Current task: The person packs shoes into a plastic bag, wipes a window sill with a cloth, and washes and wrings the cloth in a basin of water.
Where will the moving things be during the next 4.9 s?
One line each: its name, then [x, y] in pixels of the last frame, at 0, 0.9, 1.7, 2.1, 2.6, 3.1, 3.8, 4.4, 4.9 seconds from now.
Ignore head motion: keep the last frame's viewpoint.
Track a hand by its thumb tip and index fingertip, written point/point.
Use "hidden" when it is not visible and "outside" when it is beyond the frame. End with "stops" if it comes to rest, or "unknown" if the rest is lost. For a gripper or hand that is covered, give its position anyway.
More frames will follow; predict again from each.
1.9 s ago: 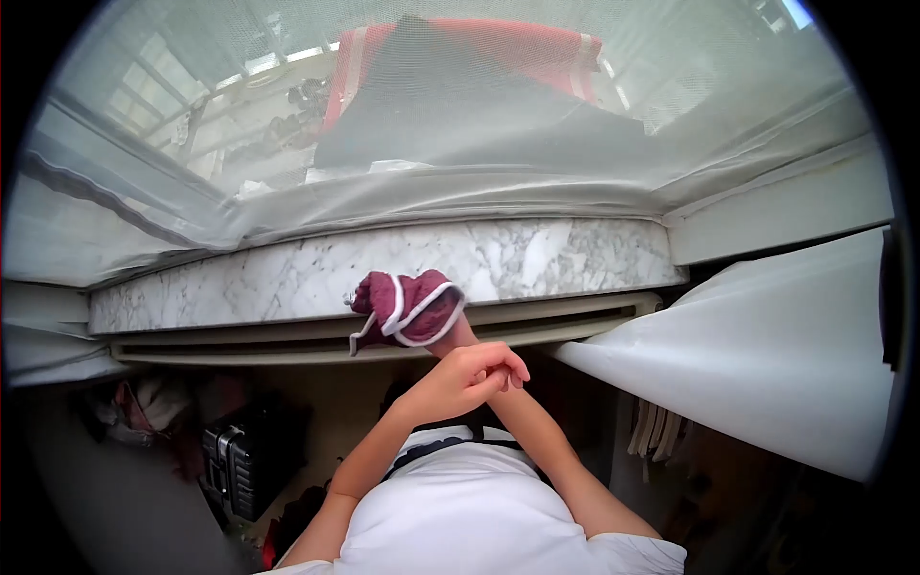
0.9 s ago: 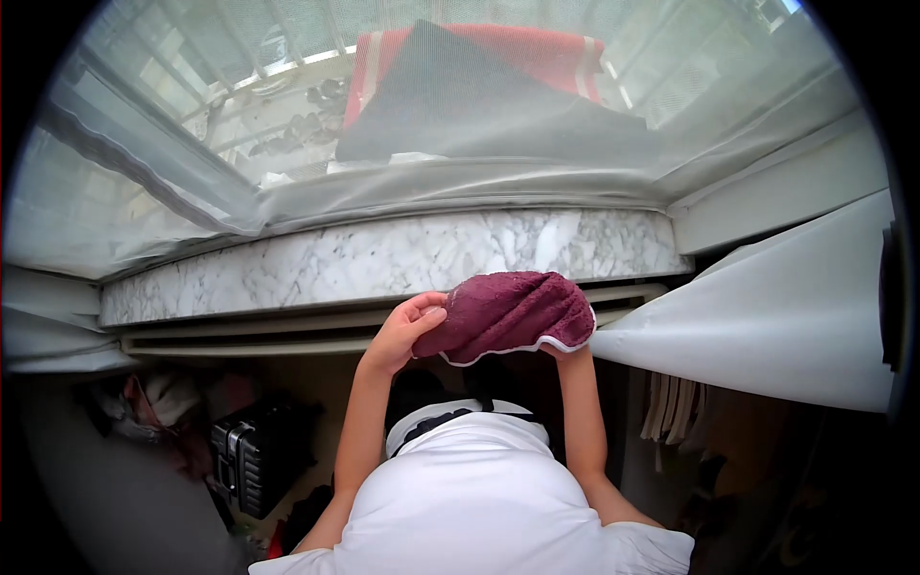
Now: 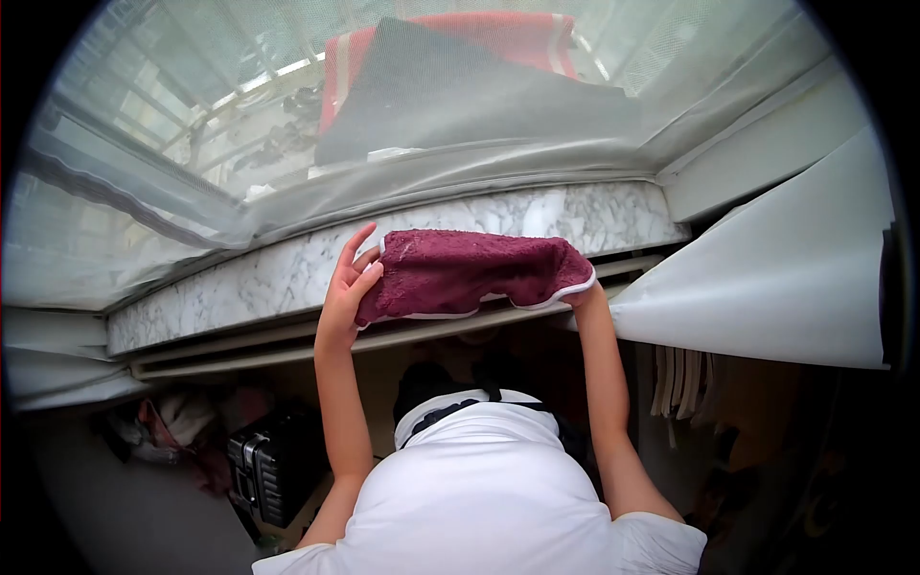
maroon cloth with white trim: [474, 272] [465, 293] [465, 300] [473, 238] [450, 271] [450, 240] [438, 236] [612, 215] [374, 235]
left hand: [384, 271]/[372, 230] [379, 308]/[378, 289] [381, 297]/[383, 290] [345, 239]/[344, 226] [371, 318]/[368, 308] [325, 259]/[337, 249] [422, 254]/[420, 257] [483, 307]/[496, 299] [377, 344]/[390, 337]
right hand: [542, 278]/[527, 257] [528, 274]/[504, 276] [531, 329]/[524, 312] [573, 246]/[555, 218] [530, 298]/[536, 261] [555, 230]/[549, 218] [487, 253]/[490, 244] [600, 226]/[627, 204] [356, 266]/[360, 229]

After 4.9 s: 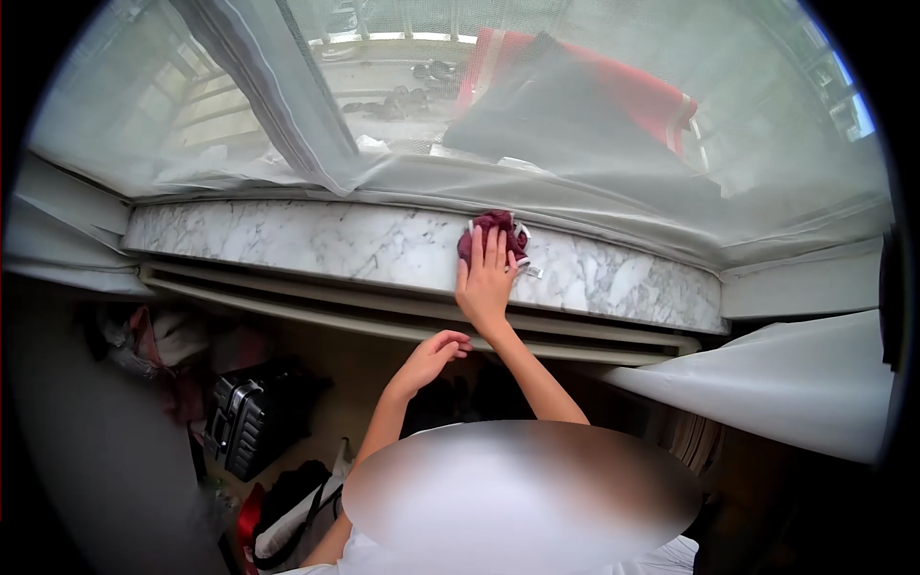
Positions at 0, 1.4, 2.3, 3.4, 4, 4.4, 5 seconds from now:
maroon cloth with white trim: [493, 239] [464, 236] [413, 239] [179, 226] [132, 218] [128, 232] [121, 244]
left hand: [456, 344]/[468, 340] [409, 355]/[420, 355] [413, 354]/[424, 349] [196, 325]/[205, 319] [160, 310]/[167, 305] [152, 289]/[158, 284] [150, 280]/[156, 276]
right hand: [461, 260]/[482, 227] [439, 261]/[454, 229] [406, 272]/[406, 236] [175, 244]/[172, 217] [131, 236]/[128, 214] [131, 246]/[123, 232] [121, 253]/[116, 243]

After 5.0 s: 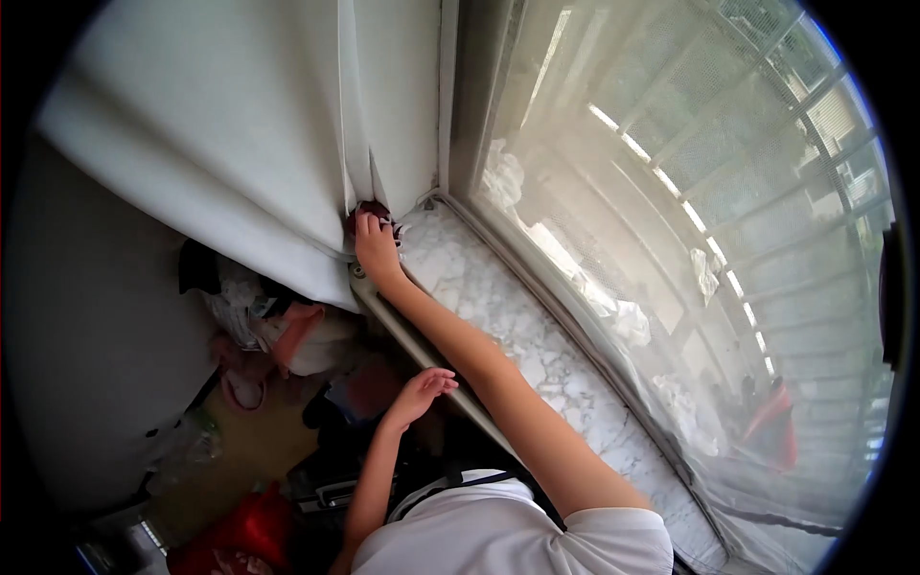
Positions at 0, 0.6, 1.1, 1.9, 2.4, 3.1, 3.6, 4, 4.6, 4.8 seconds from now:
maroon cloth with white trim: [372, 223] [495, 348] [609, 472] [639, 458] [697, 541] [723, 563] outside outside [674, 548] [662, 533]
left hand: [442, 377]/[452, 375] [462, 414]/[471, 412] [509, 467]/[517, 466] [576, 517]/[578, 514] [637, 562]/[635, 562] outside outside outside [638, 563]/[636, 561] [620, 557]/[618, 549]
right hand: [363, 236]/[365, 212] [492, 375]/[477, 351] [591, 487]/[601, 472] [616, 473]/[636, 460] [679, 545]/[698, 540] [716, 561]/[727, 560] outside outside [661, 549]/[682, 548] [646, 540]/[667, 531]

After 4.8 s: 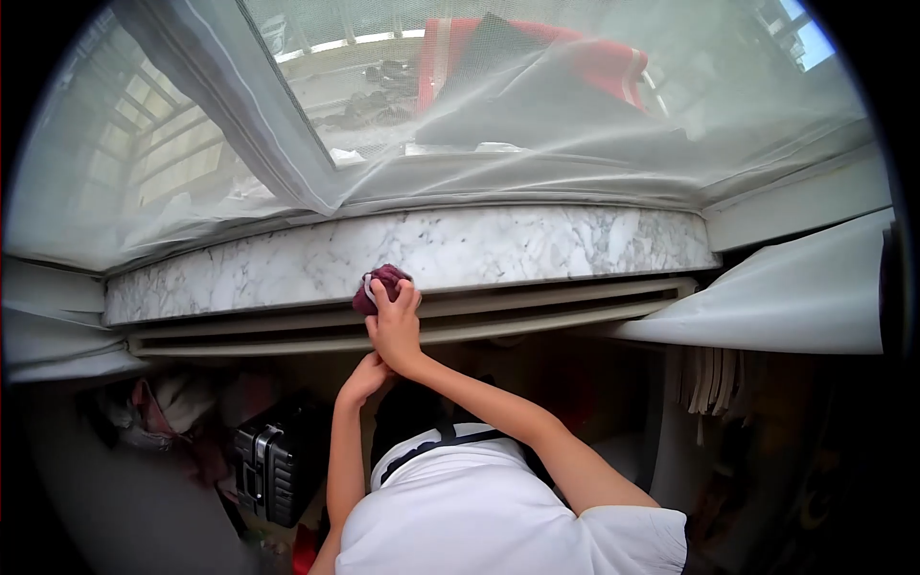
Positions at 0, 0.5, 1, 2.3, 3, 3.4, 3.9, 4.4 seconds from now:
maroon cloth with white trim: [384, 289] [334, 326] [470, 397] [588, 435] [557, 399] [555, 394] [554, 397] [576, 408]
left hand: [399, 359]/[403, 350] [365, 360]/[374, 350] [449, 378]/[457, 379] [594, 399]/[593, 397] [574, 390]/[574, 387] [568, 385]/[570, 385] [566, 383]/[567, 382] [598, 377]/[599, 375]
right hand: [374, 316]/[375, 282] [354, 315]/[329, 311] [487, 416]/[488, 384] [581, 467]/[583, 464] [565, 410]/[565, 410] [562, 404]/[564, 403] [561, 412]/[565, 410] [582, 437]/[583, 437]

